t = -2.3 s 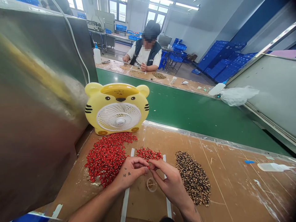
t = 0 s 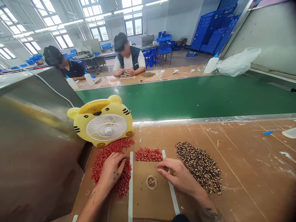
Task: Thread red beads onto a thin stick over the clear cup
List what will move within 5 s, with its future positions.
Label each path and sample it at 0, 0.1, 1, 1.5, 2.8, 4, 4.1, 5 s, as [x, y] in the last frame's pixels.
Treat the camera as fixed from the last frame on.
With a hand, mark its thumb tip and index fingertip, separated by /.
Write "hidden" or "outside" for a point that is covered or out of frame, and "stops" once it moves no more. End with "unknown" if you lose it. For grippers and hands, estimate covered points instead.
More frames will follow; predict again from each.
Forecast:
thin wooden stick: [152, 182] [152, 182] [153, 181] [151, 182] [153, 173] [151, 183] [152, 183] [152, 173]
small red bead: hidden hidden hidden [139, 165] [144, 173] [143, 171] [143, 171] [144, 174]
left hand: [125, 159]/[128, 159] [124, 164]/[128, 165] [132, 167]/[135, 171] [140, 165]/[140, 164] [145, 175]/[146, 173] [144, 174]/[144, 170] [144, 173]/[144, 170] [146, 175]/[146, 172]
right hand: [160, 170]/[158, 170] [158, 176]/[156, 176] [155, 179]/[156, 183] [152, 180]/[159, 186] [158, 170]/[160, 176] [153, 179]/[158, 186] [152, 180]/[158, 188] [155, 170]/[157, 177]

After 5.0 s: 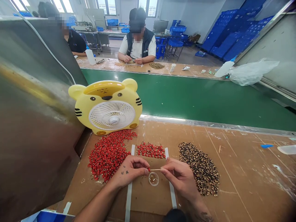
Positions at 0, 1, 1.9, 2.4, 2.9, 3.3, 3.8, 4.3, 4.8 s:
thin wooden stick: [156, 170] [154, 178] stops
small red bead: [149, 170] [148, 167] [146, 165] [146, 161] [146, 161] [146, 161] [147, 163] [145, 159] hidden
black and gold bead: hidden hidden [171, 171] [147, 162] [147, 161] [147, 161] [147, 163] [146, 157] hidden
left hand: [151, 172]/[150, 169] [148, 170]/[148, 166] [147, 168]/[147, 164] [145, 163]/[146, 162] [142, 163]/[147, 164] [144, 163]/[146, 163] [144, 165]/[147, 165] [143, 161]/[145, 158] [141, 151]/[145, 151]
right hand: [162, 169]/[163, 175] [181, 177]/[177, 178] [174, 171]/[173, 175] [149, 162]/[148, 166] [150, 162]/[149, 165] [149, 162]/[147, 163] [148, 163]/[149, 160] [149, 162]/[148, 156] [162, 157]/[159, 156]

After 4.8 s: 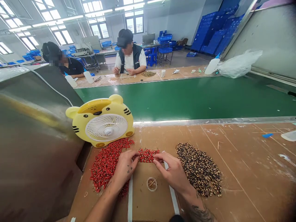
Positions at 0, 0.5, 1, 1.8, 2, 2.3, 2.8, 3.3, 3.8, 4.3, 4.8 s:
thin wooden stick: [152, 183] [152, 183] [152, 183] [152, 184] [153, 183] [151, 183] [151, 182] [150, 185] [151, 176] [148, 174] [152, 180]
small red bead: hidden hidden hidden hidden [137, 165] [136, 170] [137, 174] [137, 174] [140, 174] stops
left hand: [137, 157]/[142, 157] [122, 155]/[126, 155] [128, 163]/[133, 166] [129, 161]/[130, 160] [135, 164]/[135, 161] [137, 172]/[135, 169] [134, 174]/[135, 171] [136, 175]/[137, 170] [140, 175]/[141, 172] stops
right hand: [155, 160]/[153, 160] [155, 162]/[153, 164] [156, 169]/[155, 173] [155, 182]/[156, 185] [155, 181]/[156, 184] [153, 181]/[156, 186] [152, 179]/[159, 188] [152, 179]/[160, 189] [157, 173]/[160, 180] [153, 172]/[155, 178] [155, 175]/[161, 182]

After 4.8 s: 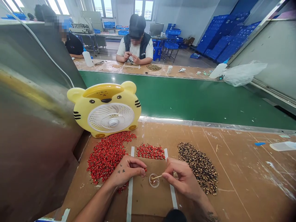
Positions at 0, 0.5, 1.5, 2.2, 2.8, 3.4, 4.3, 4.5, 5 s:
small red bead: [145, 170] [146, 170] [147, 169] [145, 167] [146, 166] [146, 161] hidden hidden hidden
black and gold bead: hidden hidden [168, 180] [147, 168] [147, 167] [147, 161] hidden hidden hidden
left hand: [146, 172]/[147, 169] [147, 171]/[146, 168] [147, 172]/[147, 169] [147, 169]/[147, 167] [144, 166]/[147, 167] [142, 161]/[146, 162] [125, 154]/[130, 155] [130, 161]/[131, 163] [130, 158]/[134, 161]
right hand: [162, 173]/[167, 180] [184, 171]/[183, 174] [170, 178]/[170, 183] [149, 169]/[147, 172] [149, 167]/[148, 169] [152, 164]/[151, 163] [163, 162]/[160, 165] [162, 162]/[159, 165] [167, 173]/[167, 177]

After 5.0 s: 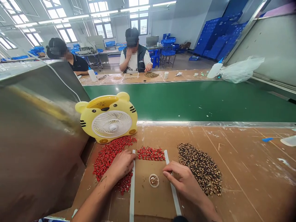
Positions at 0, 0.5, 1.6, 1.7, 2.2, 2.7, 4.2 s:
thin wooden stick: [154, 179] [154, 179] [153, 178] [153, 178] [154, 180] [157, 171] [154, 180]
left hand: [130, 160]/[134, 163] [129, 161]/[131, 165] [143, 165]/[143, 163] [142, 166]/[143, 164] [144, 169]/[145, 166] stops
right hand: [165, 171]/[165, 176] [163, 172]/[163, 177] [156, 174]/[159, 181] [156, 176]/[160, 182] [157, 177]/[161, 184] [163, 168]/[165, 174] [169, 162]/[170, 166]

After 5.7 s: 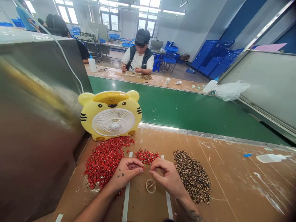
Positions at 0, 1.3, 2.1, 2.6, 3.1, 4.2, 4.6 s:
left hand: [145, 172]/[144, 168] [142, 169]/[145, 170] [142, 155]/[147, 157] [128, 152]/[131, 154] [132, 155]/[134, 158] [142, 171]/[143, 168] [144, 174]/[145, 170]
right hand: [152, 170]/[152, 172] [145, 169]/[144, 172] [159, 162]/[155, 164] [159, 175]/[157, 178] [159, 183]/[158, 183] [154, 183]/[159, 192] [160, 178]/[162, 185]

